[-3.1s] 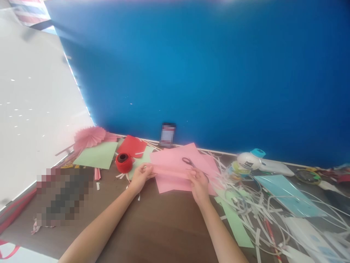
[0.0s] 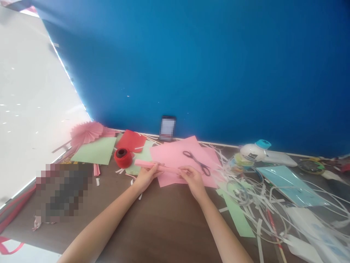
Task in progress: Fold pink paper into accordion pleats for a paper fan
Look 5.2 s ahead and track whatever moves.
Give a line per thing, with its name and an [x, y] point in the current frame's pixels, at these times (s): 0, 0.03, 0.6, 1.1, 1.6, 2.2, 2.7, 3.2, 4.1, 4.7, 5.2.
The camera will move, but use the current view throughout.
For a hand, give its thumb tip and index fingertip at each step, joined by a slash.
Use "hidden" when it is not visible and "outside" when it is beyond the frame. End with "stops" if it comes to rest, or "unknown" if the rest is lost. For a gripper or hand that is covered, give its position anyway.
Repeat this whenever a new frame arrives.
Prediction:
pleated pink paper strip: [163, 167] [162, 167] [159, 166] [166, 180] [169, 194] [168, 192] [169, 181] stops
left hand: [157, 164]/[159, 163] [157, 164]/[159, 163] [154, 161]/[157, 159] [164, 172]/[168, 170] [171, 188]/[174, 186] [169, 189]/[169, 185] [160, 180]/[165, 183] [157, 175]/[160, 179] [154, 175]/[157, 176] [159, 175]/[161, 175] [162, 177]/[163, 176]
right hand: [180, 170]/[180, 169] [180, 170]/[180, 169] [176, 181]/[168, 180] [171, 173]/[171, 175] [177, 169]/[178, 168] [185, 166]/[183, 166] [179, 179]/[179, 183] [188, 180]/[186, 186] [188, 180]/[185, 183] [187, 178]/[186, 185] [176, 179]/[173, 182]

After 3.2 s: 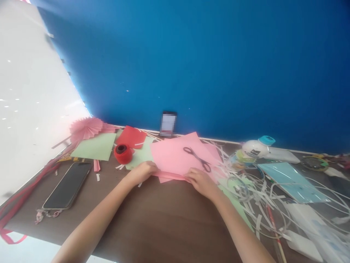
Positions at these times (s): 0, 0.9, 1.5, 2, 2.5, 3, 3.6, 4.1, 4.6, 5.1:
pleated pink paper strip: [173, 176] [172, 175] [172, 175] [172, 176] [172, 177] [171, 177] [172, 177] [172, 176] [173, 176] [186, 179]
left hand: [158, 171]/[161, 175] [154, 171]/[157, 172] [159, 171]/[161, 171] [162, 173]/[164, 172] [161, 173]/[163, 173] [161, 170]/[162, 167] [162, 174]/[162, 174] [162, 174]/[161, 170] [160, 169]/[158, 172] [168, 178]/[170, 174]
right hand: [188, 176]/[186, 182] [188, 176]/[185, 179] [188, 174]/[186, 180] [176, 175]/[173, 178] [177, 177]/[176, 184] [179, 178]/[180, 186] [178, 178]/[179, 185] [181, 177]/[180, 183] [181, 176]/[180, 183] [174, 178]/[170, 173]

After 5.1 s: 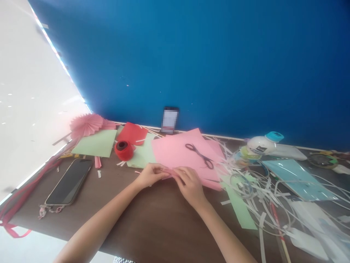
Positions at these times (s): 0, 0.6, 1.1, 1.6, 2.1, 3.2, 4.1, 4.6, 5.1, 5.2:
left hand: [170, 175]/[172, 171] [167, 170]/[173, 173] [167, 170]/[171, 174] [168, 170]/[173, 175] [170, 172]/[176, 173] [164, 164]/[169, 166] [166, 164]/[166, 169] [164, 164]/[168, 165] [168, 174]/[169, 166] [168, 172]/[168, 166]

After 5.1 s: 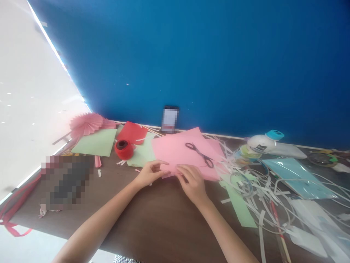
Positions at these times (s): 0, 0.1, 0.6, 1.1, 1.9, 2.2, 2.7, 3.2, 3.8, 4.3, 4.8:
pleated pink paper strip: [187, 172] [187, 172] [181, 181] [179, 177] [176, 170] [176, 167] [176, 170] stops
left hand: [168, 173]/[169, 165] [168, 171]/[168, 165] [168, 170]/[172, 171] [165, 165]/[166, 170] [160, 161]/[162, 164] [160, 159]/[164, 161] [165, 167]/[163, 154] [162, 162]/[167, 162] [165, 169]/[165, 168] [166, 170]/[161, 169] [166, 165]/[167, 164]
right hand: [178, 173]/[175, 168] [178, 173]/[176, 170] [174, 173]/[173, 175] [179, 172]/[179, 175] [189, 172]/[189, 176] [189, 169]/[187, 173] [181, 171]/[178, 169] [182, 172]/[180, 173] [184, 173]/[181, 174] [181, 173]/[180, 173] [179, 175]/[177, 175]

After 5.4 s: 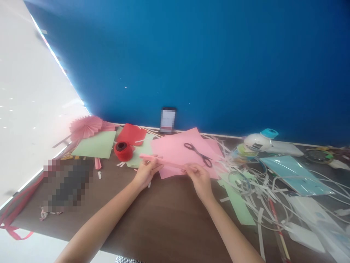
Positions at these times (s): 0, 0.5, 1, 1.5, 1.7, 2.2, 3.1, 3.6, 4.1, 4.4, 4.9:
pleated pink paper strip: [168, 163] [163, 164] [161, 166] [159, 167] [159, 167] [159, 167] [160, 166] [161, 164] [168, 165] [171, 167] [170, 169]
left hand: [157, 158]/[158, 157] [161, 162]/[162, 160] [164, 164]/[164, 163] [166, 167]/[165, 167] [166, 167]/[166, 166] [166, 168]/[165, 168] [166, 164]/[168, 162] [163, 161]/[164, 161] [153, 154]/[158, 156] [151, 153]/[155, 154] [160, 161]/[160, 162]
right hand: [186, 166]/[184, 168] [187, 169]/[187, 167] [185, 172]/[182, 171] [183, 169]/[183, 171] [181, 169]/[181, 168] [180, 171]/[179, 174] [180, 169]/[181, 170] [178, 170]/[180, 170] [184, 171]/[184, 167] [188, 170]/[189, 168] [185, 172]/[185, 170]

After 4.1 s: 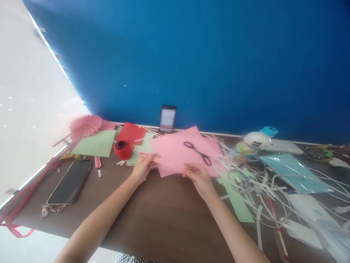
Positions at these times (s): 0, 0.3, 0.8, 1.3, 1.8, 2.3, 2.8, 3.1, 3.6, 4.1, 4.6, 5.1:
pleated pink paper strip: [167, 163] [170, 165] [170, 167] [169, 171] [170, 171] [172, 170] [171, 169] [171, 169] [171, 166] [172, 167] [184, 158] [177, 166]
left hand: [153, 152]/[158, 154] [150, 151]/[154, 152] [160, 160]/[159, 160] [162, 173]/[162, 175] [165, 175]/[165, 175] [167, 173]/[167, 173] [165, 170]/[162, 170] [161, 167]/[161, 169] [160, 162]/[159, 165] [165, 164]/[160, 166] [173, 158]/[172, 158] [176, 165]/[174, 171]
right hand: [183, 169]/[184, 165] [187, 168]/[189, 166] [185, 171]/[184, 168] [179, 174]/[175, 175] [182, 177]/[177, 177] [182, 176]/[176, 176] [186, 176]/[181, 178] [185, 175]/[182, 178] [187, 169]/[186, 174] [187, 171]/[185, 174] [187, 167]/[189, 167] [189, 170]/[185, 164]

